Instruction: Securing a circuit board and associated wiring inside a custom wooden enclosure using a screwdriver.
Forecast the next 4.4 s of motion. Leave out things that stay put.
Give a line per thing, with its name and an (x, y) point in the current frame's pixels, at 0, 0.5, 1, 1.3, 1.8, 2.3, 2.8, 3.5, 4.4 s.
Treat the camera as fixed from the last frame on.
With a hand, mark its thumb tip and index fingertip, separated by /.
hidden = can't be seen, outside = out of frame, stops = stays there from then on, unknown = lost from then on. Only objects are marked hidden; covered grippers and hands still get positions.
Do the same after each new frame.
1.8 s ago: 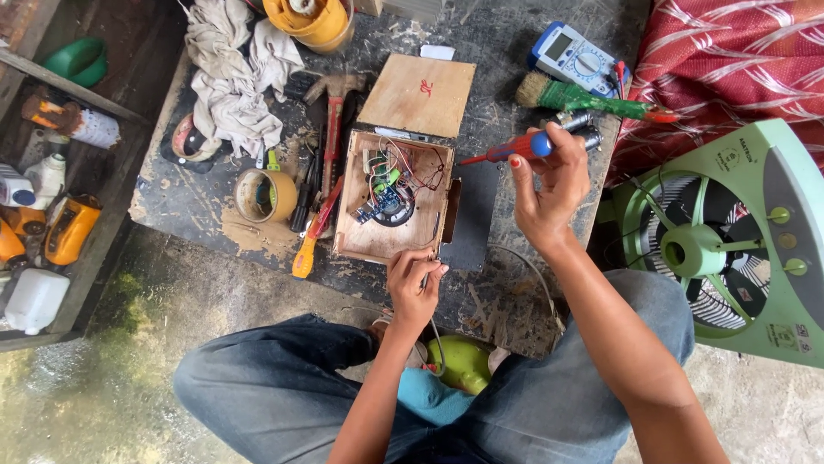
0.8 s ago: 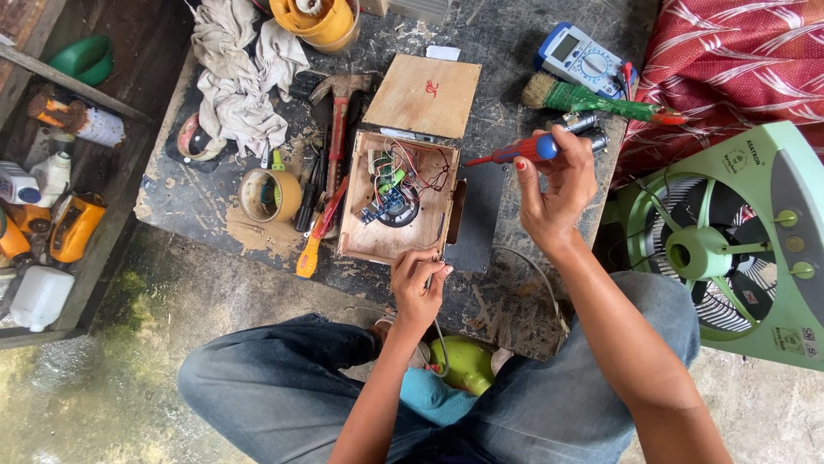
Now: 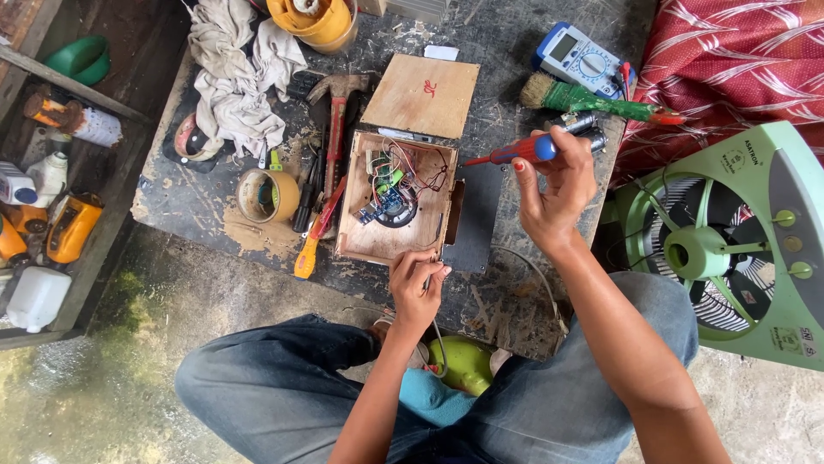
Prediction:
red and blue screwdriver: (518, 152) (516, 152) (493, 162) (495, 133) (507, 131) (499, 128) (549, 129) (628, 268) (622, 270)
wooden enclosure with hinged lid: (398, 198) (398, 198) (398, 198) (398, 198) (398, 198) (398, 198) (398, 198) (398, 198) (430, 217)
green circuit board with battery and wires: (384, 169) (384, 169) (384, 169) (384, 169) (384, 169) (384, 169) (384, 169) (384, 169) (394, 218)
blue circuit board: (384, 206) (384, 206) (384, 206) (384, 206) (384, 206) (384, 206) (384, 206) (384, 206) (422, 231)
left hand: (449, 265)/(441, 270) (449, 265)/(440, 269) (452, 264)/(443, 268) (454, 259)/(446, 264) (450, 257)/(452, 268) (452, 254)/(450, 264) (447, 260)/(440, 247) (392, 269)/(380, 228) (465, 280)/(469, 267)
right hand: (524, 159)/(560, 128) (521, 161)/(556, 129) (491, 171)/(515, 140) (496, 133)/(516, 101) (539, 130)/(538, 98) (510, 113)/(522, 96) (591, 107)/(609, 103) (671, 250)/(662, 241) (667, 264)/(653, 254)

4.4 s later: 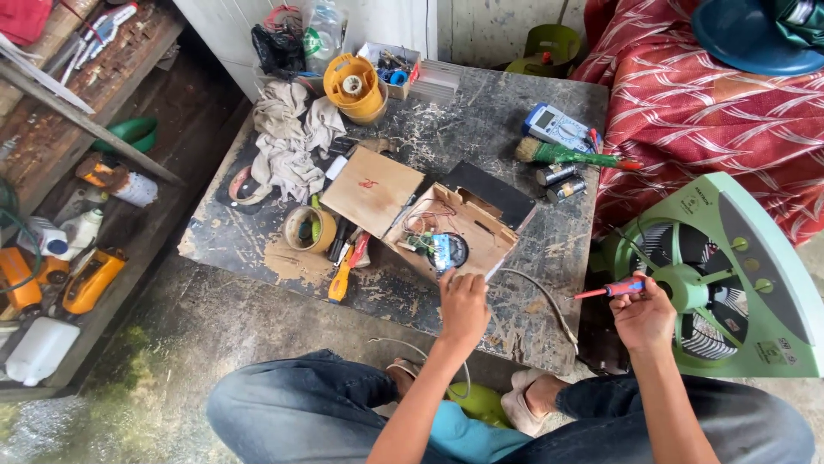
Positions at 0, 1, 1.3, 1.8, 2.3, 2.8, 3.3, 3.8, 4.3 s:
red and blue screwdriver: (614, 289) (634, 288) (632, 287) (629, 288) stops
wooden enclosure with hinged lid: (451, 237) (464, 242) (464, 244) (464, 244) (464, 245) (465, 245) (465, 245) (460, 247) (453, 246)
green circuit board with battery and wires: (420, 241) (428, 243) (428, 253) (432, 258) (432, 258) (432, 258) (431, 258) (425, 252) (420, 248)
blue circuit board: (443, 251) (456, 255) (462, 258) (465, 260) (465, 260) (464, 260) (464, 260) (454, 260) (445, 257)
left hand: (481, 296)/(483, 283) (383, 230)/(369, 235) (382, 248)/(371, 255) (381, 265)/(371, 272) (378, 264)/(364, 276) (378, 265)/(366, 274) (379, 264)/(365, 275) (371, 240)/(365, 234) (366, 236)/(343, 231)
right hand: (650, 279)/(637, 273) (661, 282)/(649, 280) (657, 280)/(656, 297) (654, 280)/(643, 279) stops

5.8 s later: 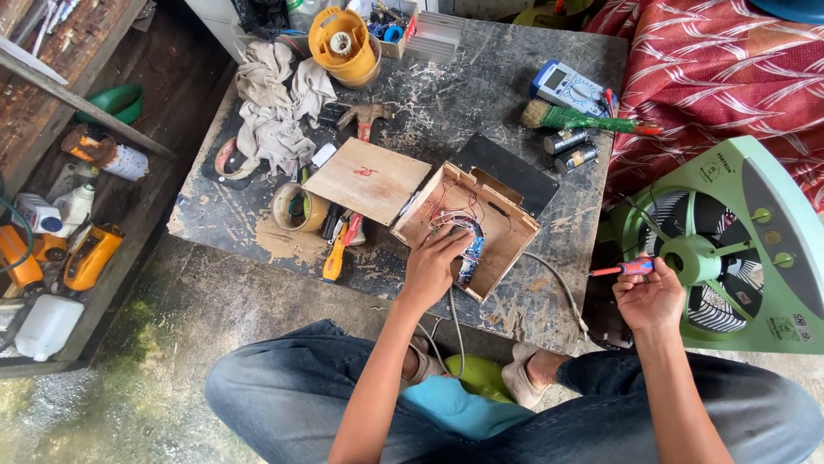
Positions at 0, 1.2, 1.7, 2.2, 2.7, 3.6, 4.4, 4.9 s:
green circuit board with battery and wires: hidden (437, 244) (436, 241) (434, 240) (431, 225) (446, 228) stops
left hand: (447, 259)/(473, 235) (445, 251)/(434, 236) (421, 233)/(426, 240) (418, 233)/(424, 234) (433, 229)/(427, 212) (486, 267)/(473, 274) (474, 252)/(473, 248) (471, 253)/(470, 245)

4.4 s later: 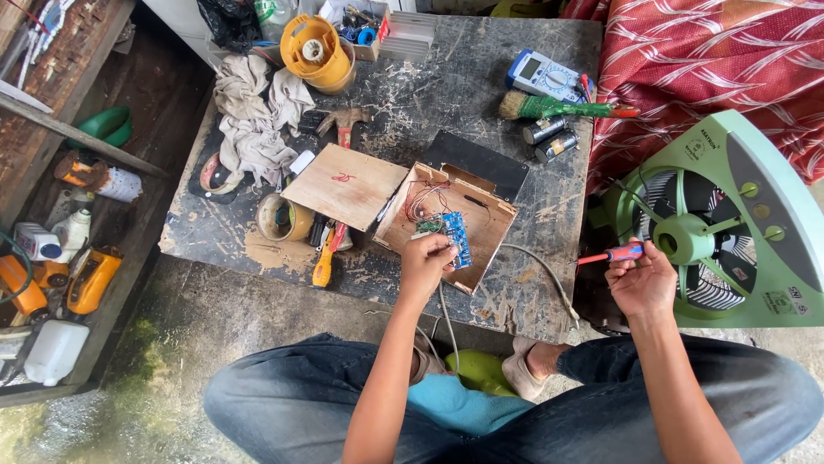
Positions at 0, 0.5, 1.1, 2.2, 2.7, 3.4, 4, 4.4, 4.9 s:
blue circuit board: (456, 238) (454, 238) (479, 251) stops
left hand: (459, 249)/(458, 245) (456, 250)/(455, 242) (457, 248)/(456, 233) (433, 266)/(434, 254) (441, 260)/(429, 247) (442, 259)/(431, 249) (430, 241)/(429, 233) (413, 228)/(414, 225) (426, 229)/(425, 225)

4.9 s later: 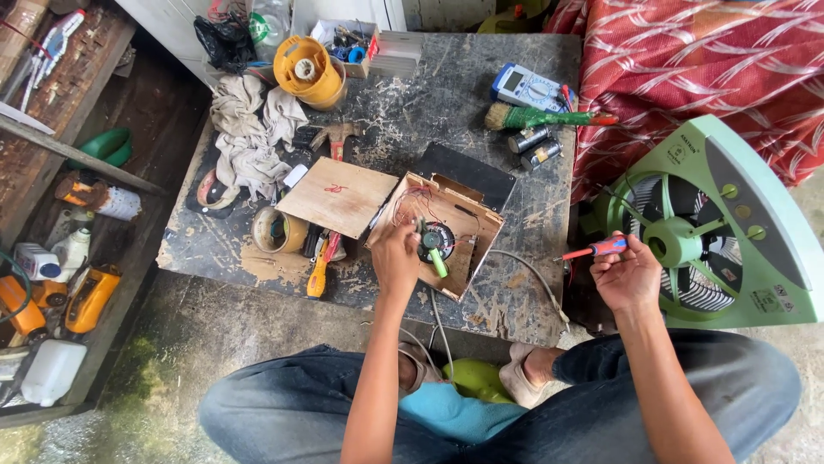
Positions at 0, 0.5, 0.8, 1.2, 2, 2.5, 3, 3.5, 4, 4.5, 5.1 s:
red and blue screwdriver: (596, 249) (541, 234) (513, 201) (514, 144) (637, 185) (623, 185) (569, 209) (565, 218) (565, 219) (563, 215) (540, 213)
wooden enclosure with hinged lid: (435, 236) (430, 239) (428, 240) (437, 228) (444, 224) stops
green circuit board with battery and wires: (422, 229) (417, 239) (415, 240) (421, 229) (435, 224) (439, 222) (435, 221) (433, 224) (436, 217) stops
left hand: (417, 235)/(416, 231) (434, 294)/(427, 276) (445, 296)/(427, 276) (439, 281)/(426, 270) (472, 279)/(487, 262) (473, 278)/(485, 262) (488, 268)/(499, 243) (487, 278)/(503, 247) stops
right hand: (632, 237)/(616, 234) (566, 215)/(548, 212) (531, 167)/(510, 169) (526, 122)/(504, 130) (652, 174)/(643, 174) (642, 174)/(652, 165) (566, 214)/(604, 181) (560, 225)/(594, 196) (553, 224)/(583, 202) (552, 222)/(582, 199) (532, 224)/(546, 191)

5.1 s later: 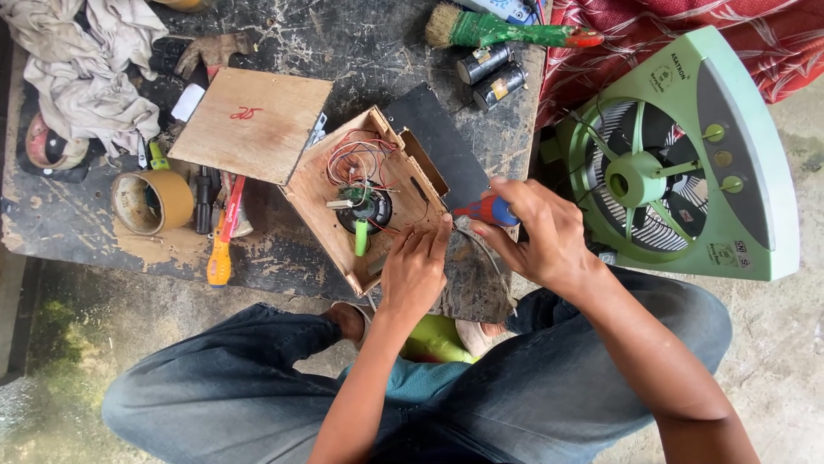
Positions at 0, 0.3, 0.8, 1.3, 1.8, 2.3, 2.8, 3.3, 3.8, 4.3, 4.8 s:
red and blue screwdriver: (487, 210) (478, 206) (446, 215) (474, 184) (472, 190) (473, 188) (487, 184) (485, 183) (468, 187) (569, 152) (556, 159)
right hand: (476, 222)/(496, 180) (468, 216)/(474, 178) (440, 234)/(427, 197) (462, 183)/(483, 166) (466, 194)/(492, 174) (468, 189)/(471, 169) (486, 181)/(507, 155) (481, 181)/(506, 158) (461, 191)/(481, 170) (576, 148)/(622, 132) (549, 157)/(593, 141)

